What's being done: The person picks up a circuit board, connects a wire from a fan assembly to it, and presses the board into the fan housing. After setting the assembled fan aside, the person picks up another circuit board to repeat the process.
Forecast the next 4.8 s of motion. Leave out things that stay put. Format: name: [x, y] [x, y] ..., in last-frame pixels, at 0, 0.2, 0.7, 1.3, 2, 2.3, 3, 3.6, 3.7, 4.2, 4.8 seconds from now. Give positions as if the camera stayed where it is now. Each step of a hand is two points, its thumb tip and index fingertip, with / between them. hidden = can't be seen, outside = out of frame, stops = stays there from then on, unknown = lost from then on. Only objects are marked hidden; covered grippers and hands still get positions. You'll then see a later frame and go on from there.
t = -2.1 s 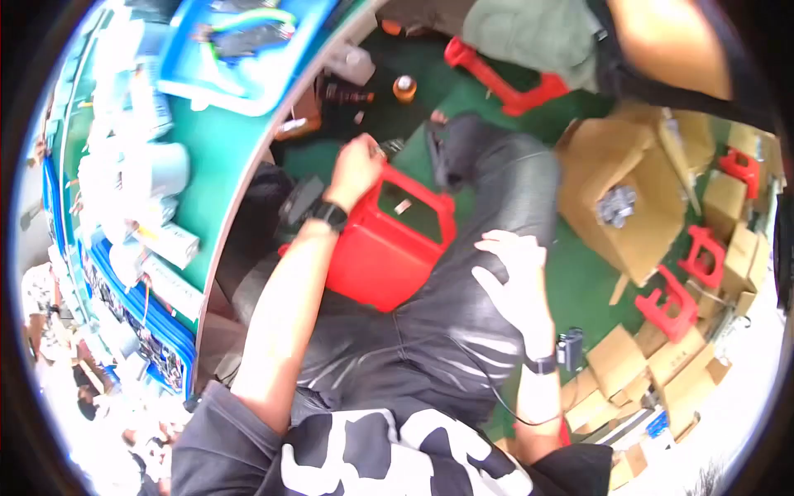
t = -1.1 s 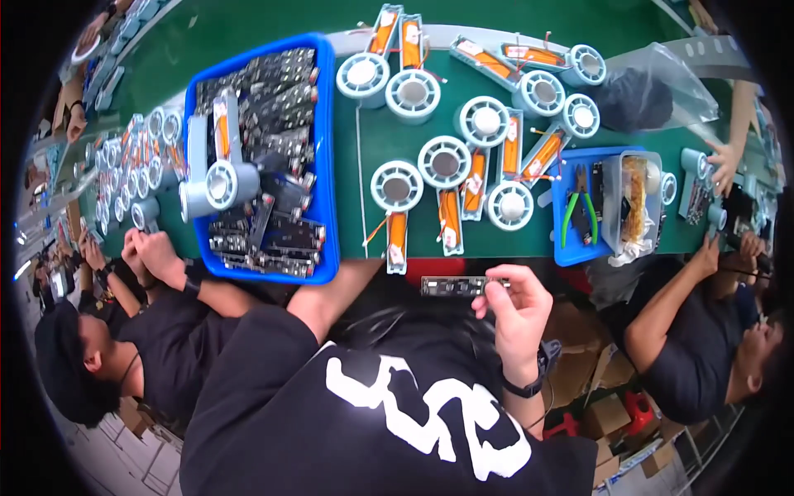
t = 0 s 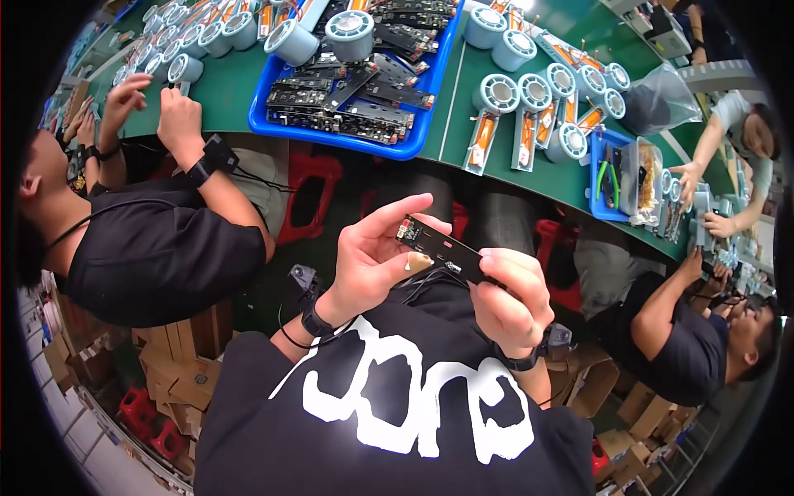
black circuit board: [447, 252] [440, 242] [426, 218] [451, 162] [456, 152] [460, 151] [462, 148] [464, 141] [462, 141] [471, 141] [472, 148]
left hand: [419, 254]/[420, 190] [401, 240]/[409, 192] [430, 200]/[428, 184] [451, 154]/[443, 137] [457, 151]/[451, 134] [462, 151]/[454, 132] [464, 153]/[458, 133] [461, 147]/[463, 127] [459, 146]/[461, 127] [462, 151]/[470, 130] [464, 152]/[476, 130]
right hand: [467, 271]/[486, 285] [447, 270]/[462, 267] [469, 196]/[478, 181] [471, 137]/[473, 126] [471, 142]/[474, 128] [474, 142]/[475, 128] [475, 141]/[478, 133] [475, 138]/[478, 129] [473, 139]/[476, 129] [483, 140]/[484, 129] [487, 145]/[484, 137]

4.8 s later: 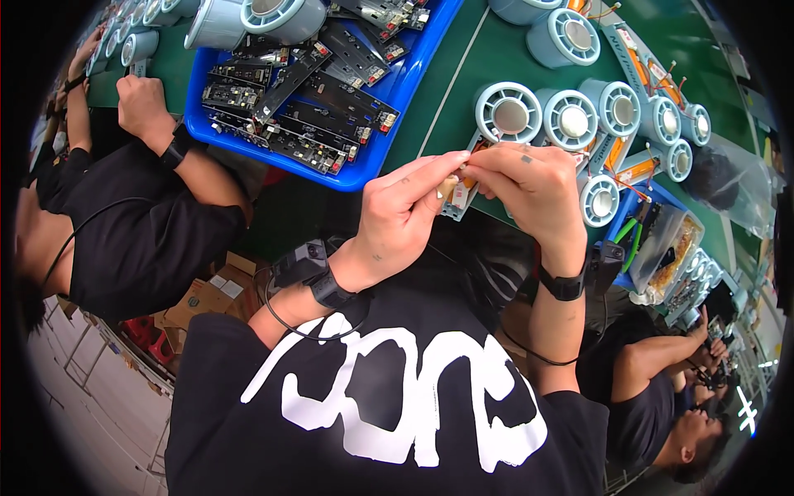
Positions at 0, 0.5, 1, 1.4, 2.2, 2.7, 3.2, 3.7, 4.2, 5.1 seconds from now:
black circuit board: [448, 181] [444, 196] [525, 207] [511, 206] [513, 195] [509, 201] [511, 209] [516, 208] [519, 210] [499, 151]
left hand: [438, 179]/[462, 153] [409, 189]/[434, 152] [446, 182]/[454, 167] [463, 174]/[470, 162] [480, 180]/[492, 169] [482, 183]/[496, 173] [487, 192]/[496, 183] [487, 191]/[496, 183] [492, 194]/[509, 177] [470, 206]/[471, 176]
right hand: [475, 173]/[472, 162] [434, 209]/[459, 167] [505, 208]/[525, 170] [503, 213]/[514, 173] [498, 207]/[520, 169] [486, 215]/[516, 180] [495, 217]/[517, 190] [503, 217]/[518, 189] [506, 222]/[520, 184] [497, 155]/[490, 117]

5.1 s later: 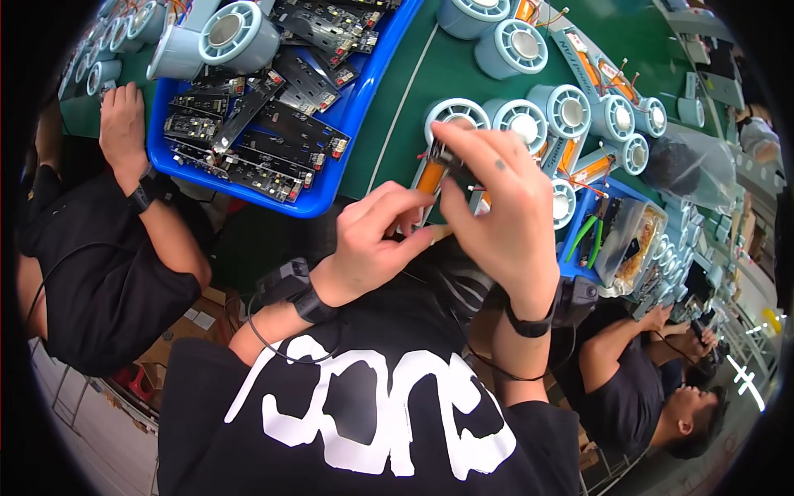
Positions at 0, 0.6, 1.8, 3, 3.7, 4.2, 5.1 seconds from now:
black circuit board: [454, 166] [469, 167] [494, 212] [492, 199] [480, 205] [474, 199] [467, 196]
left hand: [430, 222]/[429, 193] [434, 190]/[436, 163] [444, 203]/[458, 190] [449, 198]/[458, 187] [451, 193]/[461, 187] [448, 193]/[455, 187] [439, 189]/[447, 186]
right hand: [453, 169]/[443, 133] [459, 166]/[462, 142] [478, 221]/[499, 197] [469, 202]/[491, 171] [470, 217]/[485, 189] [465, 215]/[478, 187] [462, 211]/[476, 182]

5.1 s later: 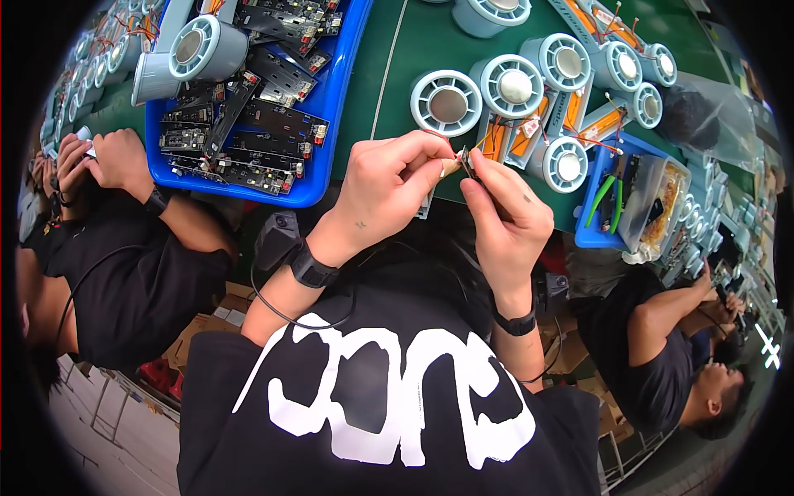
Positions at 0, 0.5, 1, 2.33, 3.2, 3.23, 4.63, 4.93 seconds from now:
black circuit board: [468, 165] [470, 160] [460, 165] [451, 180] [445, 171] [445, 170] [446, 154] [446, 156]
left hand: [438, 161]/[445, 157] [443, 151]/[453, 132] [439, 165]/[459, 147] [418, 145]/[426, 131] [415, 151]/[425, 138] [414, 150]/[427, 136] [414, 145]/[429, 124] [410, 164]/[421, 128]
right hand: [466, 181]/[475, 149] [468, 179]/[467, 145] [469, 181]/[460, 153] [454, 183]/[453, 151] [456, 168]/[452, 141] [457, 169]/[452, 142] [454, 163]/[455, 137] [442, 159]/[453, 134]

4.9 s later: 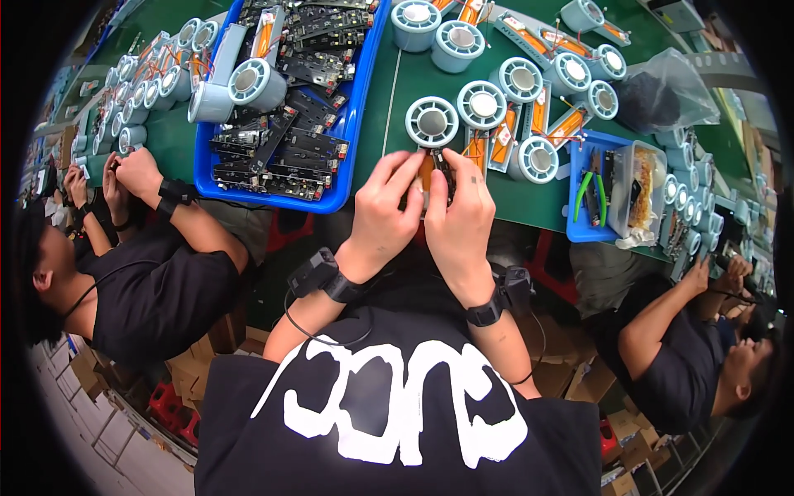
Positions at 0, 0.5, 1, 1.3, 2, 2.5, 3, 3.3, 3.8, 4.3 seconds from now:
light blue handheld fan housing: [431, 139] [441, 133] [454, 140] [460, 143] [333, 174] [376, 196] outside outside outside outside
left hand: [414, 182]/[420, 151] [409, 191]/[413, 158] [415, 202]/[424, 170] [424, 233]/[439, 217] [363, 217]/[377, 197] [422, 241]/[421, 209] [431, 189]/[431, 183] [446, 198]/[446, 194] [453, 206]/[451, 202] [448, 206]/[445, 201]
right hand: [439, 174]/[445, 153] [431, 166]/[438, 151] [434, 163]/[445, 154] [436, 175]/[448, 149] [391, 262]/[404, 239] [426, 275]/[440, 256] [492, 13]/[511, 24] outside [273, 99]/[252, 60] [260, 117]/[254, 80]

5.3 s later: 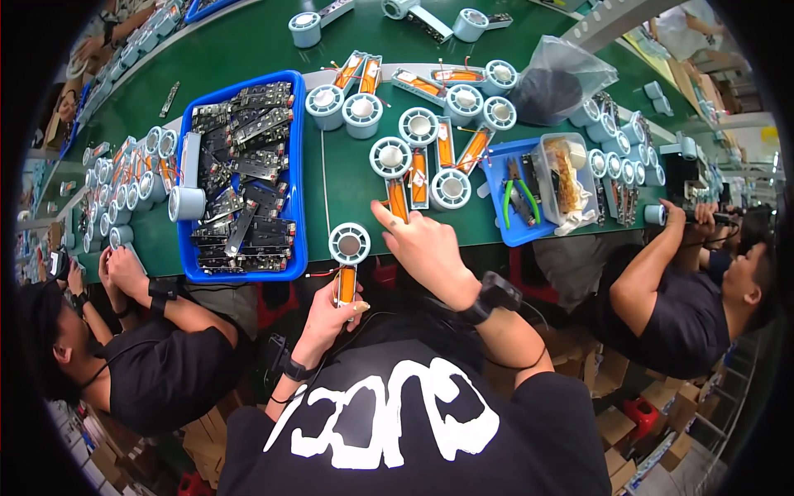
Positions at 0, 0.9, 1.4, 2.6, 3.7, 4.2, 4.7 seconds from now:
light blue handheld fan housing: [349, 258] [341, 209] [226, 144] [207, 126] stops
light blue handheld fan housing: [392, 171] [392, 171] [392, 171] [225, 188] [188, 201] stops
light blue handheld fan housing: [418, 139] [418, 139] [418, 139] [249, 142] [217, 170] [217, 156] [217, 156]
light blue handheld fan housing: [449, 180] [449, 180] [449, 180] [449, 180] [432, 201] [400, 188] [403, 185]
left hand: [366, 306]/[360, 290] [360, 257]/[357, 250] [229, 185]/[212, 187] [235, 266]/[221, 238] [250, 213]/[240, 190] [263, 192]/[266, 177] [281, 202]/[271, 194]
right hand: [395, 238]/[386, 206] [397, 219]/[426, 171] [405, 200]/[431, 167] [244, 210]/[265, 167] [440, 216]/[437, 185] [428, 181]/[398, 177] [429, 180]/[395, 174]

